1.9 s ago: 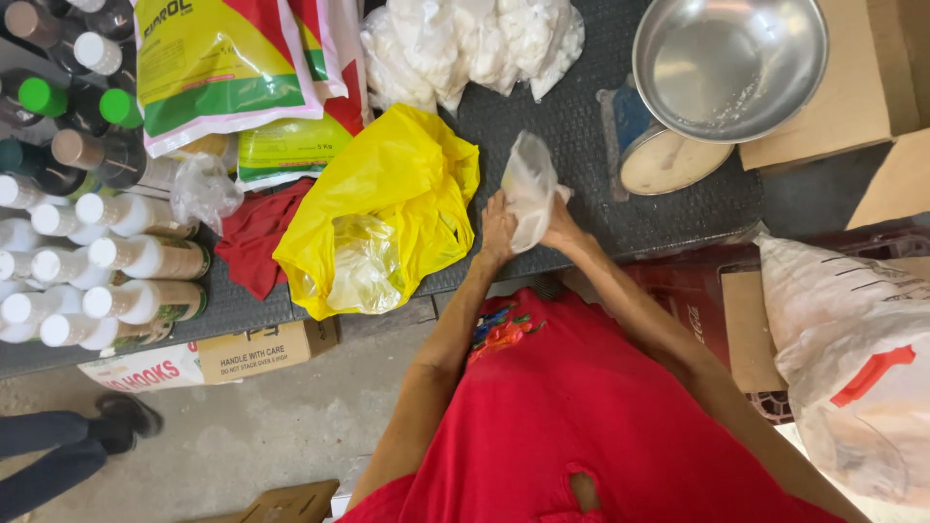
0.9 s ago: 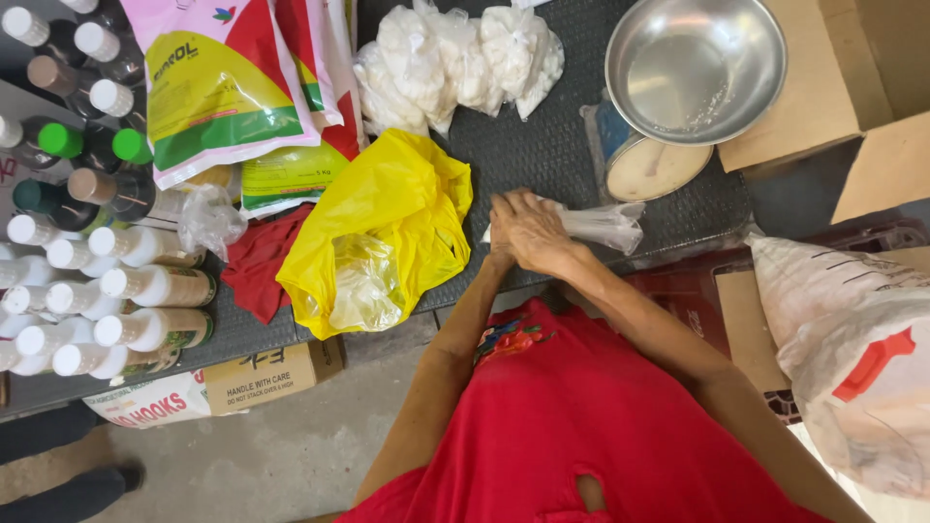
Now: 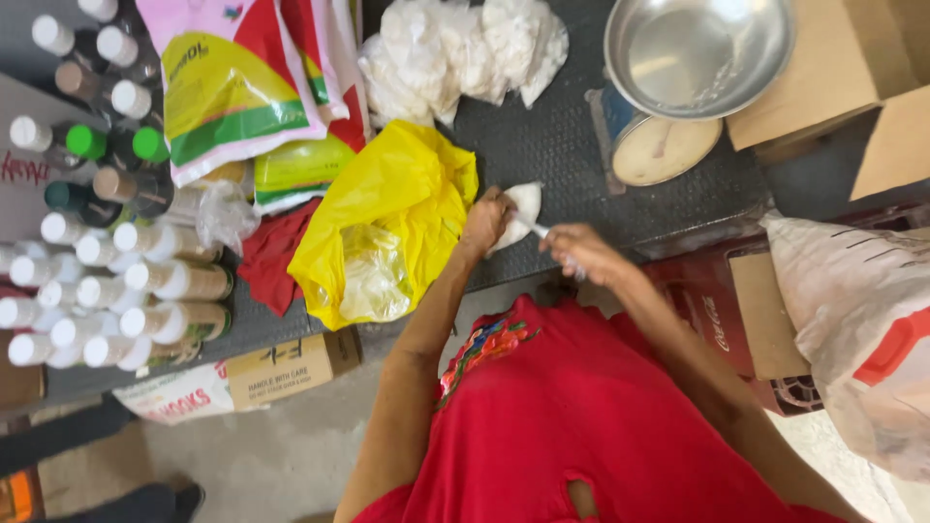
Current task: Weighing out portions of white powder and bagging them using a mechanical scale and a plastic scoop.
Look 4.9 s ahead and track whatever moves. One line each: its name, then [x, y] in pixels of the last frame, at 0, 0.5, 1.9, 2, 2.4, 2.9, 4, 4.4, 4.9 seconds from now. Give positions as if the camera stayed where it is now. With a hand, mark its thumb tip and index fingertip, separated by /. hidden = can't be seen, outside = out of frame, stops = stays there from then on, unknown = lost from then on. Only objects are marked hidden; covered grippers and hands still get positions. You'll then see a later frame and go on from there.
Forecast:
small clear bag of white powder: [520, 212] [556, 172] [520, 204] [525, 205] [518, 209] [515, 214] [528, 213] [538, 214] [542, 66]
left hand: [514, 212]/[513, 209] [530, 189]/[540, 179] [521, 221]/[523, 217] [520, 223]/[519, 214] [520, 217]/[523, 213] [519, 219]/[523, 215] [527, 229]/[527, 216] [530, 211]/[525, 205] [515, 118]/[514, 97]
right hand: [553, 237]/[549, 246] [534, 268]/[530, 280] [532, 225]/[535, 219] [532, 223]/[535, 218] [532, 215]/[535, 209] [533, 216]/[535, 209] [536, 215]/[534, 201] [531, 223]/[535, 208] [541, 40]/[542, 36]

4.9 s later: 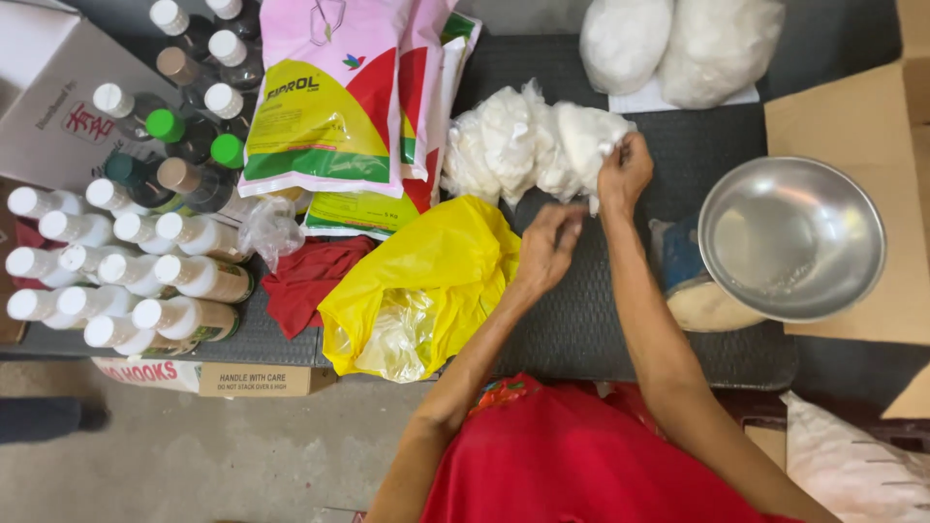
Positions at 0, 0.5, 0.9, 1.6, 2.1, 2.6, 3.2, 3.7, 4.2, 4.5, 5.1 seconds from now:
clear plastic bag with rolled rim: hidden hidden hidden hidden [469, 294] [451, 316] [499, 331] [569, 325] [595, 414] [628, 479] outside
yellow plastic bag: [418, 289] [422, 258] [421, 274] [440, 297] [448, 290] [436, 302] stops
left hand: [571, 223]/[576, 204] [405, 260]/[408, 257] [401, 278]/[396, 261] [441, 283]/[424, 248] [455, 287]/[463, 277] [430, 302]/[435, 295] [420, 295]/[424, 280] [530, 355]/[523, 323] [589, 391]/[587, 390] [591, 482]/[590, 468] outside
right hand: [613, 145]/[615, 142] [512, 214]/[510, 207] [454, 288]/[462, 240] [466, 290]/[478, 236] [483, 302]/[489, 267] [474, 317]/[472, 300] [544, 285]/[536, 281] [627, 298]/[620, 292] [600, 439]/[608, 425] [694, 494]/[676, 478] outside

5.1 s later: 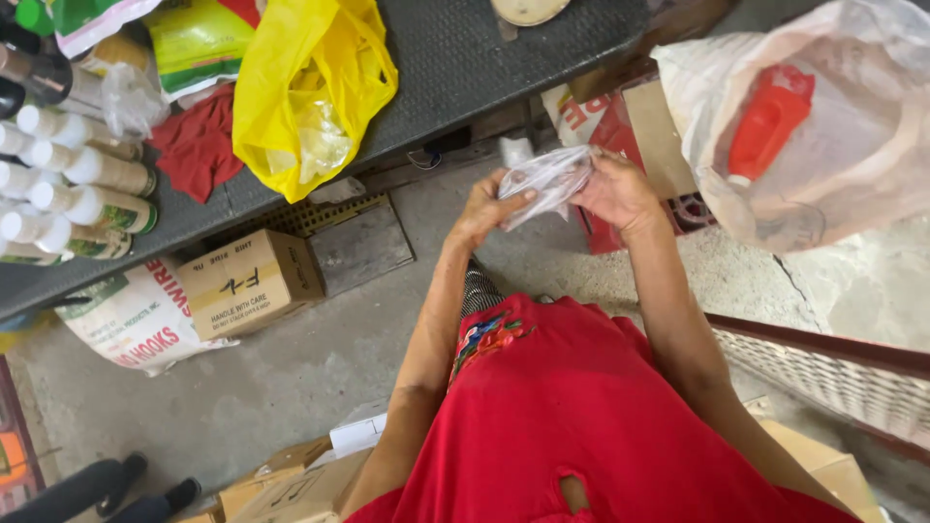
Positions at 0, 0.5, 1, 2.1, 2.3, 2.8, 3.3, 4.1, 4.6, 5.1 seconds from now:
clear plastic bag with rolled rim: [545, 183] [576, 179] [578, 168] [582, 159] [583, 119] outside outside outside stops
red plastic scoop: [769, 123] [769, 123] [769, 123] [769, 123] [769, 123] [769, 123] [769, 123] [769, 123] [759, 177] [849, 196]
large white sack: [806, 128] [806, 128] [806, 128] [806, 128] [806, 128] [806, 128] [806, 128] [806, 128] [793, 200] [782, 207]
left hand: [528, 186]/[528, 180] [531, 154]/[541, 142] [536, 173]/[540, 157] [550, 178]/[554, 144] [540, 133]/[543, 102] outside outside outside [752, 140]/[778, 91] [741, 127]/[756, 88]
right hand: [591, 152]/[580, 154] [609, 201]/[608, 188] [628, 192]/[621, 159] [630, 175]/[628, 127] [631, 131]/[629, 83] outside outside [753, 48]/[765, 40] [745, 197]/[761, 198] [814, 225]/[839, 217]

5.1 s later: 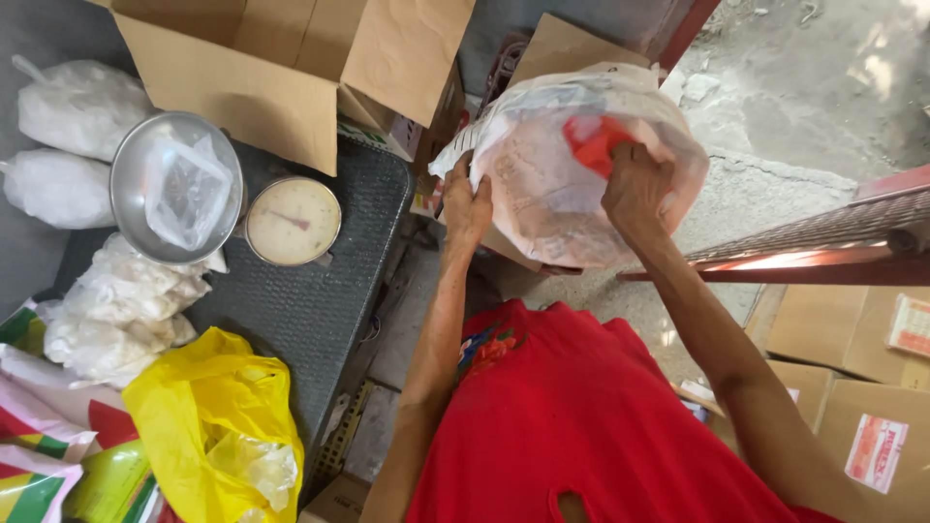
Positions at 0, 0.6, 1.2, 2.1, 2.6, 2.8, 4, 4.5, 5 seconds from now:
red plastic scoop: [597, 145] [538, 176] [556, 172] [583, 165] [578, 176] [576, 180] [580, 189] [558, 188] [392, 202]
large white sack: [581, 167] [588, 165] [622, 175] [593, 186] [637, 181] [609, 190] [593, 167] [550, 171] [512, 192]
left hand: [487, 179]/[465, 149] [490, 166]/[472, 143] [581, 185]/[571, 141] [440, 161]/[441, 162] [504, 131]/[503, 128] [463, 147]/[462, 148] [505, 145]/[480, 116] [457, 178]/[418, 163] [261, 271]/[240, 253]
right hand: [606, 176]/[612, 155] [548, 213]/[563, 187] [569, 199]/[568, 186] [602, 193]/[593, 183] [580, 205]/[585, 192] [568, 203]/[585, 190] [608, 211]/[612, 195] [616, 208]/[613, 195] [451, 203]/[445, 188]

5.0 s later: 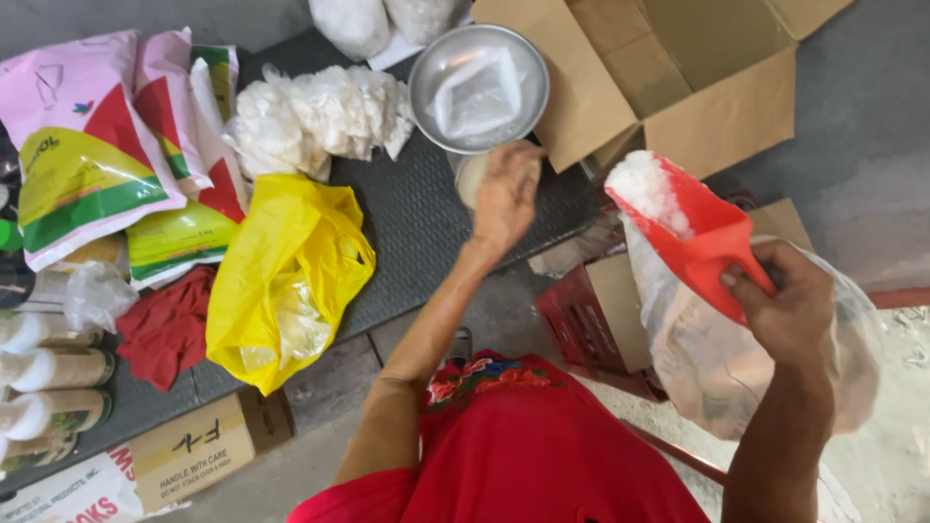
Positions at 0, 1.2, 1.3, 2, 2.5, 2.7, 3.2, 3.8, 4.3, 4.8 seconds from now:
clear plastic bag with rolled rim: [478, 94] [505, 99] [505, 98] [505, 98] [505, 80] [516, 81] [537, 112] stops
red plastic scoop: [692, 232] [517, 61] [513, 59] [518, 44] [558, 54] [617, 84] [826, 402] [840, 385] [773, 354] [788, 403]
large white sack: [748, 334] [748, 334] [748, 334] [748, 334] [748, 334] [748, 334] [748, 334] [836, 385] [819, 388] [836, 392]
left hand: [531, 177]/[541, 153] [476, 61]/[476, 57] [473, 59]/[475, 54] [469, 55]/[472, 44] [479, 53]/[476, 27] [488, 59]/[480, 26] [682, 227]/[682, 198] [756, 339]/[752, 289] [763, 326]/[766, 296] [810, 328]/[816, 260]
right hand: [729, 276]/[741, 263] [542, 46]/[536, 43] [521, 39]/[530, 41] [537, 36]/[527, 27] [601, 79]/[589, 46] [650, 127]/[667, 103] [810, 453]/[835, 451] [822, 394]/[831, 390] [731, 375]/[752, 375] [802, 427]/[815, 427]

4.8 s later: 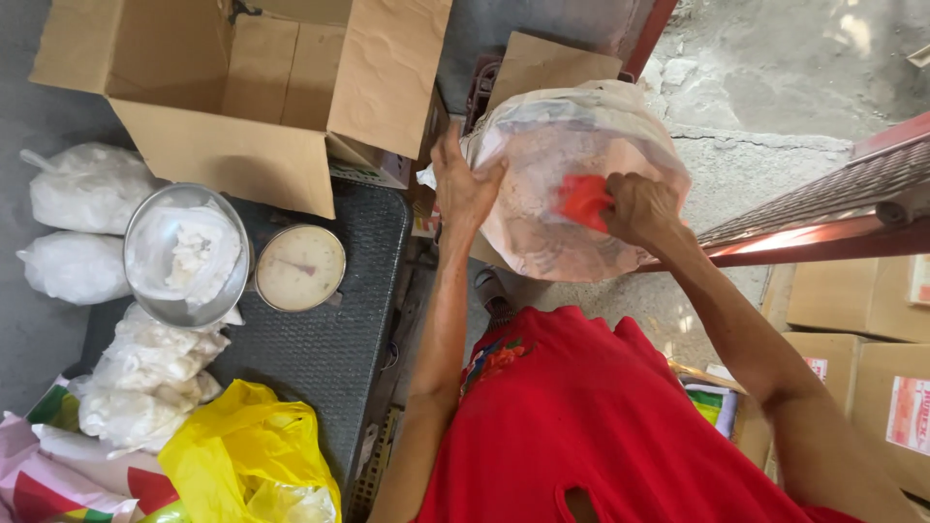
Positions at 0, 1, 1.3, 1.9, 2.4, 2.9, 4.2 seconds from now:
red plastic scoop: [584, 200] [589, 231] [570, 208] [567, 199] [612, 189] hidden [562, 186]
large white sack: [570, 180] [639, 212] [636, 226] [610, 214] [611, 215] [635, 221] [549, 189]
left hand: [505, 162]/[450, 118] [567, 219]/[585, 175] [549, 180]/[549, 142] [519, 170]/[526, 129] [526, 172]/[538, 128] [618, 205]/[650, 168] [492, 184]/[450, 167]
right hand: [608, 206]/[615, 194] [580, 232]/[595, 223] [577, 232]/[592, 221] [578, 227]/[595, 219] [606, 222]/[614, 214] [562, 229]/[572, 210] [584, 218]/[604, 219]

